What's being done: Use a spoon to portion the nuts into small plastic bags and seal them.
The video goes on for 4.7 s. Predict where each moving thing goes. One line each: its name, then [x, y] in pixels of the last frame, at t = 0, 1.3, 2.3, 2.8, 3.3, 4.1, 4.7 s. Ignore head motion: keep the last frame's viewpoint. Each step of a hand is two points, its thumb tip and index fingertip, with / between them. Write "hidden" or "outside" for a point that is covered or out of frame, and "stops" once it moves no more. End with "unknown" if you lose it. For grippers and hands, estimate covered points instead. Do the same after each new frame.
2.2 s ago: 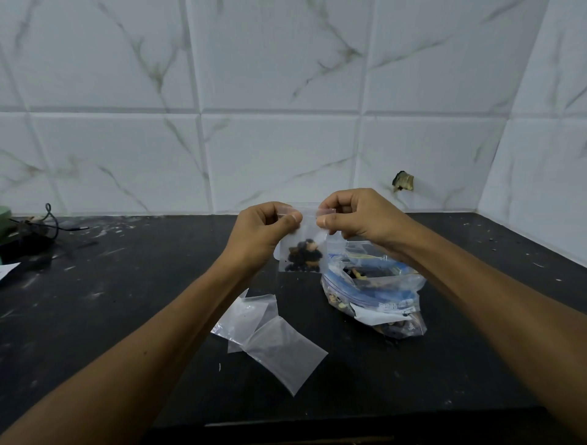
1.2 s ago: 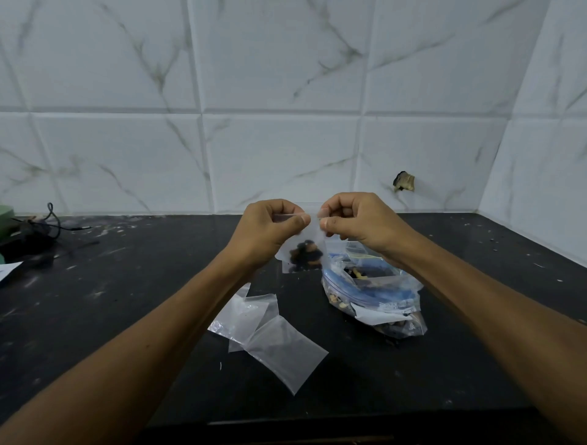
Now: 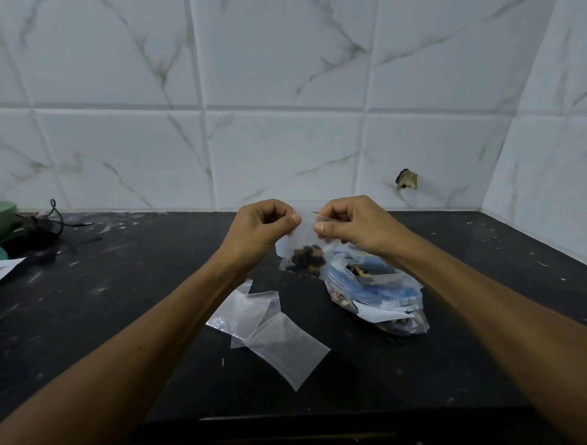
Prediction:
small clear zip bag: [305, 248] [298, 261] [275, 277] [276, 283] [277, 290] stops
small clear zip bag: [262, 310] [262, 310] [249, 330] [258, 295] [287, 256] [315, 232] [315, 232]
left hand: [296, 218]/[297, 223] [296, 234]/[296, 239] [257, 311]/[260, 305] [264, 270]/[266, 271] [290, 248]/[292, 247] [336, 245]/[314, 202] [333, 238]/[312, 210]
right hand: [313, 229]/[313, 230] [303, 240]/[300, 242] [290, 263]/[281, 260] [276, 244]/[278, 257] [313, 242]/[310, 245] [311, 210]/[310, 230] [299, 220]/[309, 240]

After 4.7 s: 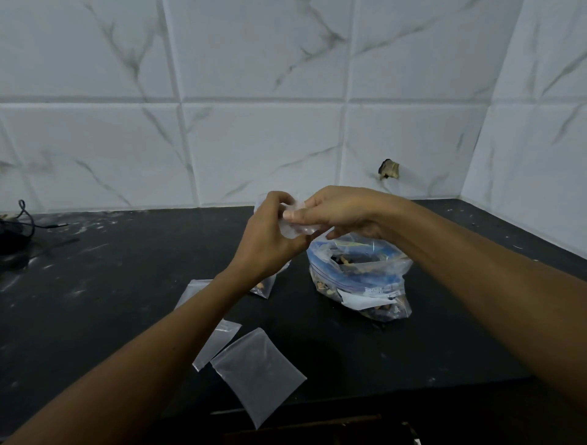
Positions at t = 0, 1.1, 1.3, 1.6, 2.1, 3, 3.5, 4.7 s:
small clear zip bag: [295, 223] [294, 241] [293, 253] [298, 254] [306, 245] [323, 266] [322, 270] [330, 272]
small wooden spoon: [391, 258] [391, 258] [391, 258] [391, 258] [391, 258] [363, 253] [378, 259] [370, 258]
left hand: [316, 229]/[294, 201] [311, 259]/[319, 238] [316, 236]/[327, 238] [324, 237]/[330, 242] [326, 240]/[318, 219] [335, 270]/[332, 244] [341, 276]/[334, 247] [347, 275]/[339, 247]
right hand: [280, 212]/[292, 232] [295, 222]/[290, 246] [288, 227]/[296, 261] [293, 198]/[301, 263] [371, 225]/[374, 223] [368, 248]/[366, 250] [380, 246]/[375, 250] [372, 260]/[375, 269]

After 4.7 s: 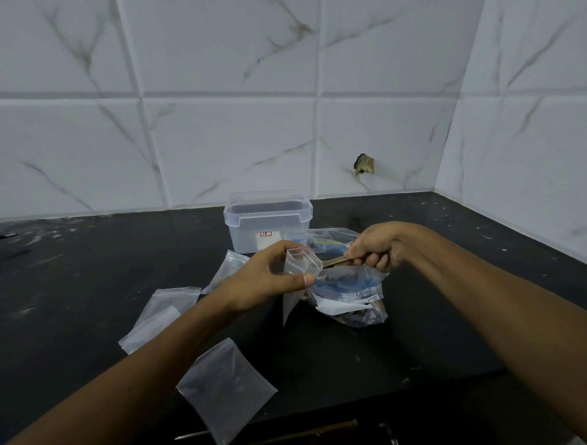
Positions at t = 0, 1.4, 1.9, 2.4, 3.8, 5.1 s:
small clear zip bag: [297, 277] [319, 230] [297, 246] [295, 257] [314, 227] [292, 213]
small wooden spoon: [339, 260] [332, 189] [354, 240] [325, 258] [340, 180] [340, 267]
left hand: [318, 278]/[310, 248] [341, 211]/[313, 203] [313, 226]/[300, 222] [312, 234]/[297, 233] [332, 210]/[305, 198] [318, 204]/[281, 192]
right hand: [347, 258]/[350, 267] [340, 176]/[346, 182] [368, 224]/[375, 227] [338, 249]/[337, 257] [363, 161]/[363, 174] [294, 198]/[307, 216]

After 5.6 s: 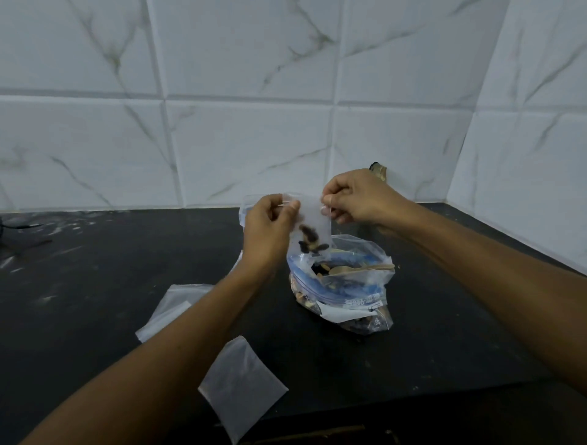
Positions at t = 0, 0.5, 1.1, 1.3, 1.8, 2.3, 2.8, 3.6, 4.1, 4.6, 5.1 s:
small clear zip bag: [309, 228] [307, 228] [303, 231] [295, 232] [259, 249] [250, 293] [251, 295] [258, 305] stops
small clear zip bag: [162, 321] [162, 321] [162, 321] [162, 321] [162, 321] [162, 321] [173, 345] [253, 274] [305, 241] [307, 219] [301, 231]
left hand: [294, 201]/[292, 201] [290, 201]/[296, 207] [295, 204]/[298, 210] [287, 203]/[292, 210] [251, 220]/[259, 225] [240, 267]/[243, 271] [171, 318]/[151, 321] [262, 232]/[262, 234] [307, 235]/[300, 219] [329, 230]/[303, 184] [322, 244]/[297, 211]
right hand: [326, 199]/[323, 203] [314, 205]/[314, 207] [303, 206]/[302, 207] [297, 206]/[296, 206] [277, 226]/[276, 228] [271, 269]/[266, 272] [257, 258]/[256, 264] [257, 226]/[254, 231] [310, 223]/[310, 222] [319, 219]/[319, 219] [352, 250]/[366, 254]

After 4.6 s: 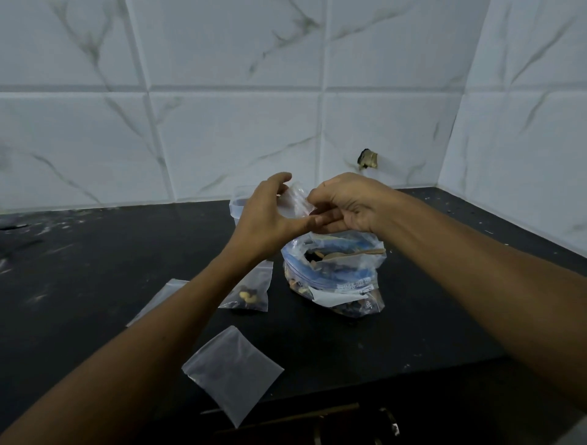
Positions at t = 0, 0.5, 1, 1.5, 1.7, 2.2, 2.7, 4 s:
small clear zip bag: [294, 205] [289, 217] [288, 250] [293, 266] [293, 266] [281, 253] [307, 229] [298, 252]
small wooden spoon: [351, 253] [351, 253] [338, 250] [323, 255] [320, 255] [335, 240] [339, 193] [341, 253]
left hand: [319, 217]/[292, 171] [312, 231]/[287, 199] [311, 262]/[299, 235] [317, 262]/[305, 238] [317, 262]/[304, 237] [308, 245]/[290, 227] [337, 228]/[304, 200] [328, 232]/[300, 227]
right hand: [308, 206]/[308, 206] [343, 236]/[358, 240] [351, 237]/[354, 234] [328, 254]/[329, 260] [324, 256]/[323, 264] [347, 238]/[348, 246] [356, 189]/[358, 196] [348, 239]/[348, 246]

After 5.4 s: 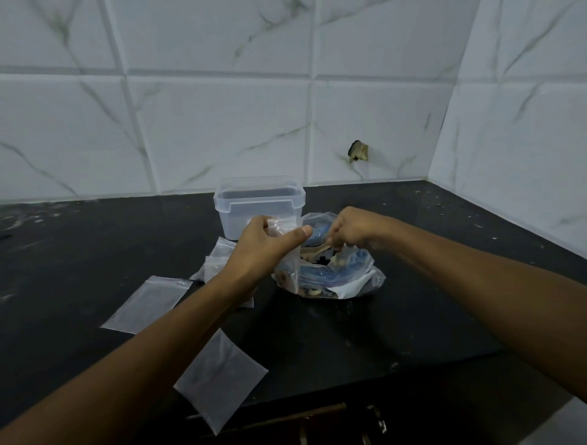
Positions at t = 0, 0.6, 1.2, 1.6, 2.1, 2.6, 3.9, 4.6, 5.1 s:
small clear zip bag: [285, 250] [298, 228] [291, 228] [289, 239] [290, 242] [292, 232] [283, 199] [264, 213] [258, 223]
small wooden spoon: [320, 248] [334, 184] [314, 168] [339, 240] [320, 252] [338, 197] [325, 244] stops
left hand: [315, 227]/[290, 221] [324, 222]/[289, 203] [322, 213]/[289, 207] [323, 223]/[291, 217] [322, 221]/[292, 220] [317, 225]/[285, 213] [313, 199]/[276, 182] [247, 177]/[251, 184] [239, 184]/[244, 189]
right hand: [331, 243]/[330, 250] [356, 180]/[355, 184] [330, 141]/[331, 149] [355, 221]/[349, 225] [327, 245]/[325, 250] [358, 193]/[356, 197] [277, 195]/[295, 204] [268, 181]/[270, 185] [260, 189]/[258, 190]

